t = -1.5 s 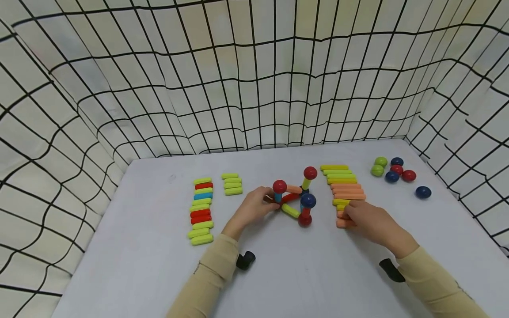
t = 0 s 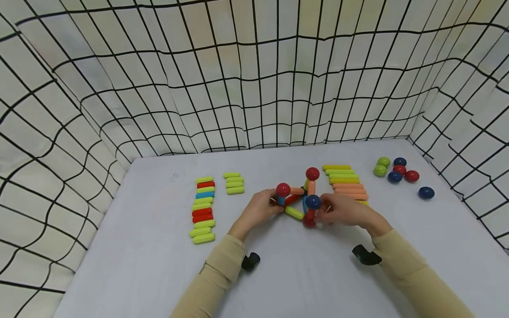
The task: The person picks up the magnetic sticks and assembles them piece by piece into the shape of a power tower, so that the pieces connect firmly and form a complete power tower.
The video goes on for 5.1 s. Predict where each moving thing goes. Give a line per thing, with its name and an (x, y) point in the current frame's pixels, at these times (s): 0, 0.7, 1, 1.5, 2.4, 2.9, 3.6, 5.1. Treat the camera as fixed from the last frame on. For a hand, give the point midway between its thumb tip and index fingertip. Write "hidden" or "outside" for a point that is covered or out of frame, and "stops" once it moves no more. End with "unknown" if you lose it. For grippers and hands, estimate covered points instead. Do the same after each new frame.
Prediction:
magnetic stick and ball tower: (298, 199) (299, 204) (298, 204) (298, 212) stops
long orange magnetic stick: (311, 189) (299, 192) (298, 192) (296, 200) stops
long orange magnetic stick: hidden hidden (354, 216) (337, 210) (312, 203) stops
short lime magnetic stick: (235, 190) (235, 190) (235, 190) (235, 190) (235, 190) (235, 190) (235, 190) (256, 205)
left hand: (273, 204) (276, 214) (270, 196) (271, 210) (273, 214) (275, 213) (274, 213) (248, 207)
right hand: (305, 213) (319, 201) (338, 213) (323, 214) (302, 205) (303, 209) (305, 219) (301, 205)

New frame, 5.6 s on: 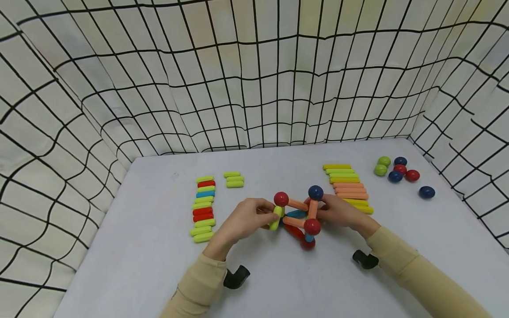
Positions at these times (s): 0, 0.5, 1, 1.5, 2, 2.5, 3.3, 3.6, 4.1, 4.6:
magnetic stick and ball tower: (300, 216) (299, 213) (298, 213) (298, 214) (297, 213) (296, 213) (296, 213) (295, 206) (285, 195) (285, 195)
long orange magnetic stick: (297, 205) (296, 201) (295, 201) (295, 201) (295, 201) (295, 201) (294, 200) (295, 194) (298, 190) (298, 190)
long orange magnetic stick: (313, 209) (310, 207) (309, 208) (309, 208) (308, 208) (308, 207) (308, 207) (304, 208) (278, 200) (278, 200)
short lime magnetic stick: (276, 219) (286, 206) (289, 206) (289, 207) (289, 206) (288, 206) (287, 205) (285, 197) (285, 177) (285, 178)
left hand: (268, 214) (274, 204) (277, 205) (281, 206) (280, 205) (279, 206) (284, 215) (276, 206) (245, 181) (228, 188)
right hand: (298, 208) (295, 207) (296, 208) (297, 209) (304, 223) (294, 228) (303, 207) (300, 209) (295, 213) (291, 193)

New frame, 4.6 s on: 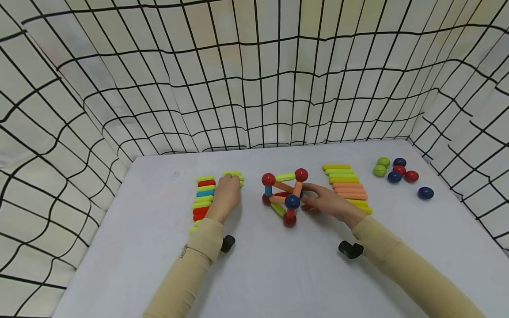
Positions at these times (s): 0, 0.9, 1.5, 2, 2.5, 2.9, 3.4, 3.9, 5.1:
magnetic stick and ball tower: (285, 195) (285, 196) (288, 198) (288, 198) (288, 198) (287, 198) (285, 188) stops
long orange magnetic stick: (297, 190) (298, 191) (298, 192) (299, 192) (299, 192) (298, 193) (288, 195) (270, 189) hidden
long orange magnetic stick: (278, 200) (277, 200) hidden hidden hidden hidden hidden (275, 178) (278, 178)
short lime magnetic stick: (238, 184) (267, 198) (278, 194) (279, 193) (280, 193) (281, 193) (275, 177) (278, 169) (284, 171)
left hand: (229, 187) (258, 197) (267, 193) (270, 193) (271, 194) (277, 206) (257, 189) (249, 168) (235, 184)
right hand: (291, 193) (287, 196) (288, 195) (289, 195) (289, 196) (289, 196) (294, 199) (281, 215) (288, 194)

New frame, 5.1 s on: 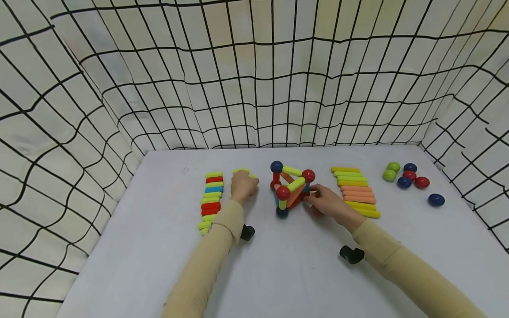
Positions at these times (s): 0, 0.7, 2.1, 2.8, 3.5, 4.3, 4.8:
short lime magnetic stick: (250, 177) (268, 179) (281, 180) (280, 175) stops
short lime magnetic stick: (241, 171) (241, 171) (241, 171) (241, 171) (241, 171) (250, 175) (255, 176)
left hand: (244, 182) (258, 177) (271, 180) (270, 183) (266, 179) (240, 166) (245, 175)
right hand: (296, 194) (297, 195) (297, 196) (298, 201) (296, 208) stops

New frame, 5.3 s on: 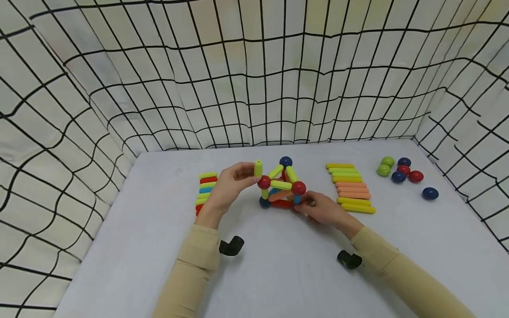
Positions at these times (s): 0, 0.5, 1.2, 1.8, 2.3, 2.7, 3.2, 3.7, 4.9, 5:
magnetic stick and ball tower: (282, 186) (280, 186) (280, 186) (277, 189) (282, 191) (281, 192) (280, 192) (280, 192) (273, 193) (274, 192)
short lime magnetic stick: (291, 175) (289, 173) (290, 174) (289, 182) (292, 186) (290, 187) (289, 188) (289, 188) (279, 191) (278, 190)
short lime magnetic stick: (258, 169) (261, 168) (262, 167) (260, 164) (266, 162) stops
short lime magnetic stick: (203, 226) (203, 226) (203, 226) (203, 226) (203, 226) (207, 229) (205, 227) (201, 229) (258, 186) (261, 185)
left hand: (248, 171) (252, 171) (254, 175) (245, 173) (199, 222) (202, 230) (199, 230) (190, 229) (251, 191) (253, 190)
right hand: (288, 204) (285, 204) (286, 179) (279, 177) (285, 187) (285, 193) (285, 195) (284, 195) (277, 200) (278, 200)

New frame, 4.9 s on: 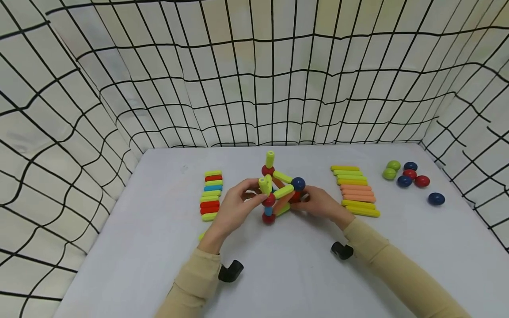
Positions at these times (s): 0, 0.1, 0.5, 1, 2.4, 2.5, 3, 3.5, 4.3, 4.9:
long orange magnetic stick: (282, 202) (282, 202) (282, 202) (276, 194) (271, 189) (272, 189) hidden hidden hidden (272, 191)
short lime magnetic stick: (284, 191) (284, 191) (283, 191) (278, 184) (275, 179) (275, 179) hidden hidden (275, 181) (274, 180)
short lime magnetic stick: (283, 178) (283, 177) (283, 177) (289, 174) (292, 180) stops
short lime magnetic stick: (270, 160) (270, 160) (270, 160) (285, 152) (301, 159) stops
short lime magnetic stick: (264, 185) (267, 184) (268, 185) (261, 168) (267, 157) stops
short lime magnetic stick: (205, 236) (205, 236) (205, 236) (205, 236) (213, 233) (222, 230) (277, 184) (286, 180) stops
left hand: (256, 190) (259, 190) (259, 197) (248, 180) (207, 233) (215, 229) (266, 185) (274, 179) (261, 172) (257, 164)
right hand: (282, 201) (283, 200) (281, 198) (282, 198) (284, 177) (284, 177) (284, 176) (283, 176) (289, 178) (354, 163)

